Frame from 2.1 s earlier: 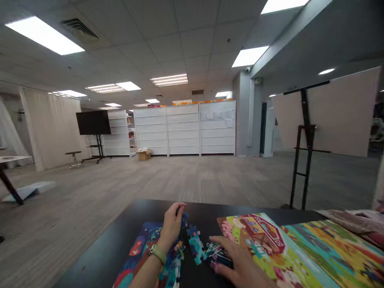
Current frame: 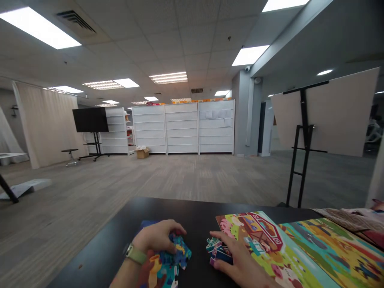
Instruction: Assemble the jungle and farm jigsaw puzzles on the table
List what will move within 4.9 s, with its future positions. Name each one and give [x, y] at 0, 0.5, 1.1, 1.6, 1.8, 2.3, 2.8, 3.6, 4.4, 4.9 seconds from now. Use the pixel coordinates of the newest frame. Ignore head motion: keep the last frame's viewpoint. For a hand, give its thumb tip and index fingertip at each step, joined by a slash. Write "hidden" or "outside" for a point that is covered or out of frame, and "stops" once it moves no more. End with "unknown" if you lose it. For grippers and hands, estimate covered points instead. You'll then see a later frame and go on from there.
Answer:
stack of purple and teal puzzle pieces: [219, 251] [219, 251] [220, 239] [221, 227] [224, 227] [222, 242] [225, 234] [219, 244] [220, 246] [218, 254]
left hand: [173, 253]/[186, 235] [173, 249]/[183, 232] [208, 245]/[213, 224] [222, 256]/[207, 212] [218, 260]/[217, 225] [222, 280]/[224, 229] [199, 242]/[209, 234] [206, 246]/[214, 233] [196, 224]/[203, 218] [214, 239]/[213, 238]
right hand: [217, 264]/[210, 235] [217, 263]/[210, 235] [216, 244]/[215, 229] unknown

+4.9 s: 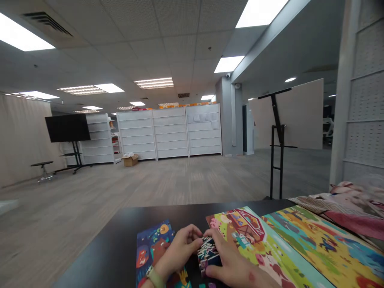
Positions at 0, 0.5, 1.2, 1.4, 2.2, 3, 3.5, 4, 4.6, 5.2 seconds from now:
stack of purple and teal puzzle pieces: [208, 253] [196, 223] [189, 224] stops
dark blue jungle puzzle section: [157, 249] [163, 258] [164, 268] [162, 271] [178, 273] [168, 278] [167, 273] [156, 270] [161, 280] [152, 281]
bunch of orange and teal puzzle pieces: hidden hidden hidden hidden hidden hidden hidden outside [198, 260] [190, 276]
left hand: [204, 239]/[203, 239] [182, 230]/[185, 221] [174, 231]/[172, 213] [167, 249]/[166, 219] [168, 258]/[159, 240] outside/[190, 265] outside/[190, 256] [183, 281]/[185, 252] outside/[190, 269] outside/[175, 260]
right hand: [211, 275]/[203, 239] [191, 223]/[193, 216] [210, 287]/[202, 268] outside/[211, 285] [203, 265]/[198, 257] [201, 286]/[192, 264] [201, 264]/[192, 242] outside/[188, 272] [194, 262]/[193, 246] [187, 284]/[181, 265]

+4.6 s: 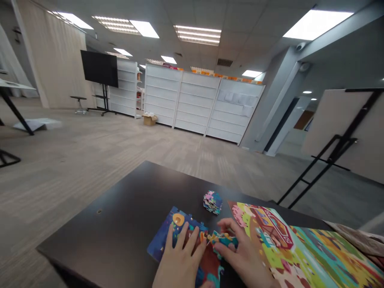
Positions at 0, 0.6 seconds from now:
bunch of orange and teal puzzle pieces: [223, 240] [213, 249]
left hand: [216, 286]/[208, 239] [204, 274]/[196, 227]
right hand: [219, 240]/[218, 225] [209, 253]/[203, 235]

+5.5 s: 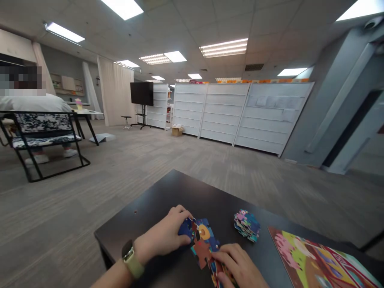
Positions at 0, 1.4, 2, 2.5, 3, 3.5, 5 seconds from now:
dark blue jungle puzzle section: [198, 238] [201, 248] [187, 216] [183, 262] [185, 264] [197, 247] [197, 252]
bunch of orange and teal puzzle pieces: [218, 273] [219, 283] [210, 264] [217, 270] outside outside outside
left hand: [188, 243]/[195, 224] [202, 258]/[205, 230] [195, 215]/[191, 200] outside/[190, 252] outside/[192, 249] [199, 254]/[205, 234] [193, 260]/[209, 240]
right hand: [220, 271]/[210, 258] [221, 272]/[212, 262] [210, 260]/[202, 244] [216, 249]/[212, 237] [212, 283]/[203, 270] [220, 271]/[217, 257] outside

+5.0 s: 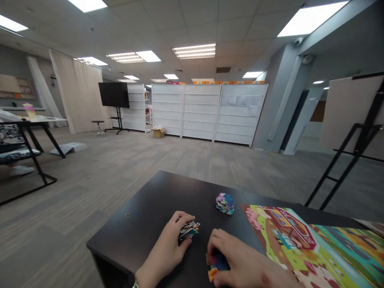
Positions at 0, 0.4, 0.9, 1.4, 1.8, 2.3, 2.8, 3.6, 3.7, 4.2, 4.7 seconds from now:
stack of purple and teal puzzle pieces: [225, 204] [225, 204] [225, 204] [225, 204] [224, 203] [218, 201] [178, 185] [178, 189] [176, 185] stops
dark blue jungle puzzle section: [188, 231] [204, 235] [207, 233] [213, 221] [210, 227] [194, 199] [172, 185] [162, 187] stops
farm jigsaw puzzle: [293, 246] [293, 246] [293, 246] [293, 246] [293, 246] [293, 246] [293, 246] [299, 251] [285, 249] [271, 257] [255, 260]
left hand: [186, 240]/[197, 221] [203, 269]/[210, 216] [208, 259]/[208, 207] [208, 250]/[215, 212] [210, 239]/[220, 215] [193, 206]/[196, 191] [171, 190]/[172, 176] [180, 191]/[184, 183] [191, 206]/[199, 198] outside/[214, 258] [186, 268]/[192, 252]
right hand: [216, 280]/[212, 261] [207, 246]/[204, 216] [218, 253]/[204, 211] [211, 225]/[210, 216] [226, 209]/[221, 201] [217, 205]/[212, 193] [177, 191]/[173, 175] [275, 236]/[276, 233] [258, 233]/[258, 223] [237, 238]/[226, 220] [265, 216]/[257, 211]

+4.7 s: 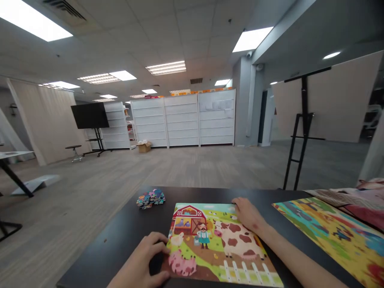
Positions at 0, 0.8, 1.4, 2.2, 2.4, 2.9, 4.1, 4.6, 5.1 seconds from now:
farm jigsaw puzzle: [215, 243] [214, 228] [209, 231] [205, 240] [206, 246] [209, 252] [211, 251] [206, 244] [207, 242]
pale green farm puzzle pieces: [235, 207] [230, 201] [228, 199] [222, 204] [217, 209] [217, 217] [216, 220] [212, 223] [218, 221]
red barn puzzle pieces: hidden hidden hidden [185, 215] [192, 215] [202, 226] [199, 226] [198, 219] [192, 216]
left hand: [165, 273]/[170, 257] [189, 214]/[190, 205] [183, 213]/[183, 208] [189, 213]/[190, 210] [190, 213]/[196, 209] [210, 236]/[209, 216] [199, 234]/[205, 212] [201, 223]/[200, 212] [194, 215]/[193, 209]
right hand: [237, 205]/[232, 203] [232, 196]/[227, 197] [229, 202]/[225, 194] [221, 205]/[221, 206] [214, 210]/[216, 212] [213, 213]/[216, 212] [211, 218]/[210, 210] [211, 223]/[208, 219] [214, 221]/[210, 211]

